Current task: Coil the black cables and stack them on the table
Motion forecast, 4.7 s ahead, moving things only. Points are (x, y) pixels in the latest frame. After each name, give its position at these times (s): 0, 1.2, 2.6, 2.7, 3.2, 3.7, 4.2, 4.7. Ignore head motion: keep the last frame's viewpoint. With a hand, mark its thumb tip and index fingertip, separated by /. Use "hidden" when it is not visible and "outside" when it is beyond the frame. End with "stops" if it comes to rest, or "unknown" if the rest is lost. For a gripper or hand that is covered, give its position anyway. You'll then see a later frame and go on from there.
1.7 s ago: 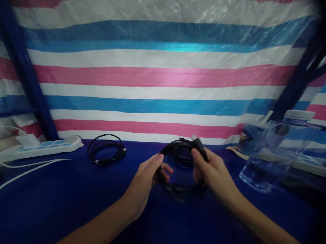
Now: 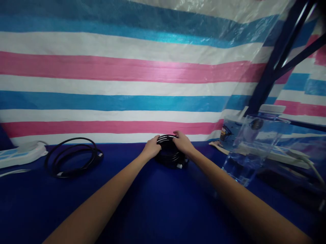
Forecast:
black coiled HDMI cable: (73, 159) (73, 159) (73, 159) (76, 159) (70, 170) (139, 200) (138, 216) (124, 183)
left hand: (165, 141)/(163, 137) (167, 138)/(164, 134) (86, 165)/(84, 154) (88, 171)/(87, 161) (93, 171)/(83, 181) (129, 164)/(126, 184) (127, 193)/(141, 179) (128, 160)/(128, 150)
right hand: (171, 136)/(172, 133) (171, 145)/(170, 137) (168, 169)/(161, 159) (165, 170)/(162, 159) (158, 195)/(147, 178) (156, 179)/(140, 160) (148, 174)/(149, 161) (148, 149)/(148, 155)

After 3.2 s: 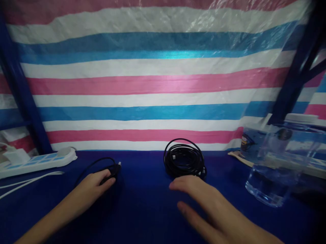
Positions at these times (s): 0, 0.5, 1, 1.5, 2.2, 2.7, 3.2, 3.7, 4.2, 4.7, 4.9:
black coiled HDMI cable: (99, 174) (165, 205) (163, 221) (147, 189) (148, 183) (153, 201) outside (132, 195) (139, 175) (137, 174) (139, 183)
left hand: (116, 176)/(108, 185) (151, 171)/(149, 190) (148, 199)/(160, 187) (149, 167)/(147, 157) (76, 139)/(80, 143) (89, 152)/(89, 151) outside/(25, 142) (97, 164)/(93, 166) (123, 154)/(130, 159) (144, 168)/(148, 169) (146, 169)/(146, 170)
right hand: (180, 203)/(169, 185) (177, 187)/(161, 168) (170, 181)/(168, 170) (167, 157)/(167, 163) (257, 129)/(254, 139) (289, 124)/(264, 131) outside/(318, 128) (208, 159)/(196, 163) (162, 195)/(156, 186) (148, 187)/(149, 185) (151, 174)/(156, 173)

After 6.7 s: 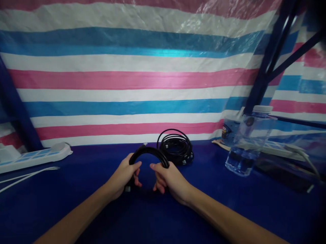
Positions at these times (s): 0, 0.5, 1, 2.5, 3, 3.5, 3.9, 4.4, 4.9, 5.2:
black coiled HDMI cable: (149, 166) (179, 145) (176, 141) (174, 145) (174, 145) (174, 145) (177, 147) (142, 105) (149, 137) (154, 173)
left hand: (144, 161)/(143, 156) (173, 140)/(170, 139) unknown
right hand: (151, 163)/(159, 176) (189, 142)/(190, 138) (181, 140)/(185, 142) outside/(127, 217) (152, 231)/(135, 204) (150, 204)/(140, 186) (152, 206)/(143, 188) (162, 187)/(154, 179) (157, 143)/(153, 148) (163, 157)/(158, 152)

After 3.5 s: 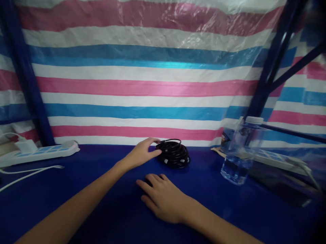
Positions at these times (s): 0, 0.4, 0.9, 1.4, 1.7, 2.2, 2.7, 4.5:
black coiled HDMI cable: (172, 149) (174, 151) (143, 111) (146, 140) (149, 172) (136, 157) (141, 170) (139, 182)
left hand: (159, 150)/(159, 142) (180, 151)/(176, 151) (137, 98)/(140, 103) (141, 134)/(141, 158) (141, 164)/(148, 176) (124, 143)/(128, 146) (134, 172)/(137, 177) (153, 203)/(157, 189)
right hand: (142, 199)/(136, 183) (145, 202)/(138, 185) (155, 185)/(148, 177) (153, 145)/(150, 149) (159, 158)/(155, 154) (157, 151)/(154, 155) (159, 153)/(154, 151) (139, 179)/(136, 191)

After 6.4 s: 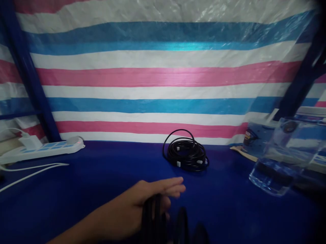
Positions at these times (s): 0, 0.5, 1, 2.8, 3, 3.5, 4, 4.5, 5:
black coiled HDMI cable: (163, 218) (166, 215) (171, 212) (173, 241) (173, 197) (170, 173) (170, 174) (174, 188) (161, 169)
left hand: (169, 202)/(184, 181) (164, 194)/(171, 170) (167, 181)/(172, 180) outside/(182, 222) (173, 197)/(163, 199) (163, 151)/(157, 172) (157, 148)/(156, 174) (163, 158)/(160, 193) (140, 145)/(139, 171)

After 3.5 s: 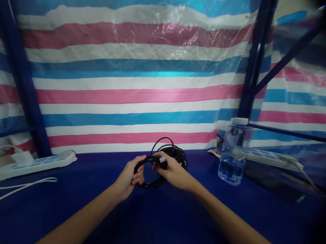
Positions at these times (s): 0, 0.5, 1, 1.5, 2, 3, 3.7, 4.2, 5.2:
black coiled HDMI cable: (150, 171) (150, 172) (151, 180) (143, 169) (145, 175) (149, 184) (139, 171) (102, 163) (100, 162)
left hand: (146, 154)/(141, 171) (141, 152)/(139, 173) (144, 160)/(141, 186) (127, 151)/(125, 171) (138, 152)/(140, 167) (144, 204)/(136, 201) (138, 167)/(128, 171) (102, 154)/(101, 148) (97, 157)/(97, 157)
right hand: (159, 172)/(152, 160) (155, 170)/(152, 158) (153, 162)/(152, 163) (148, 164)/(148, 158) (151, 167)/(147, 162) (155, 196)/(166, 191) (139, 167)/(146, 170) (106, 153)/(108, 149) (110, 149)/(111, 148)

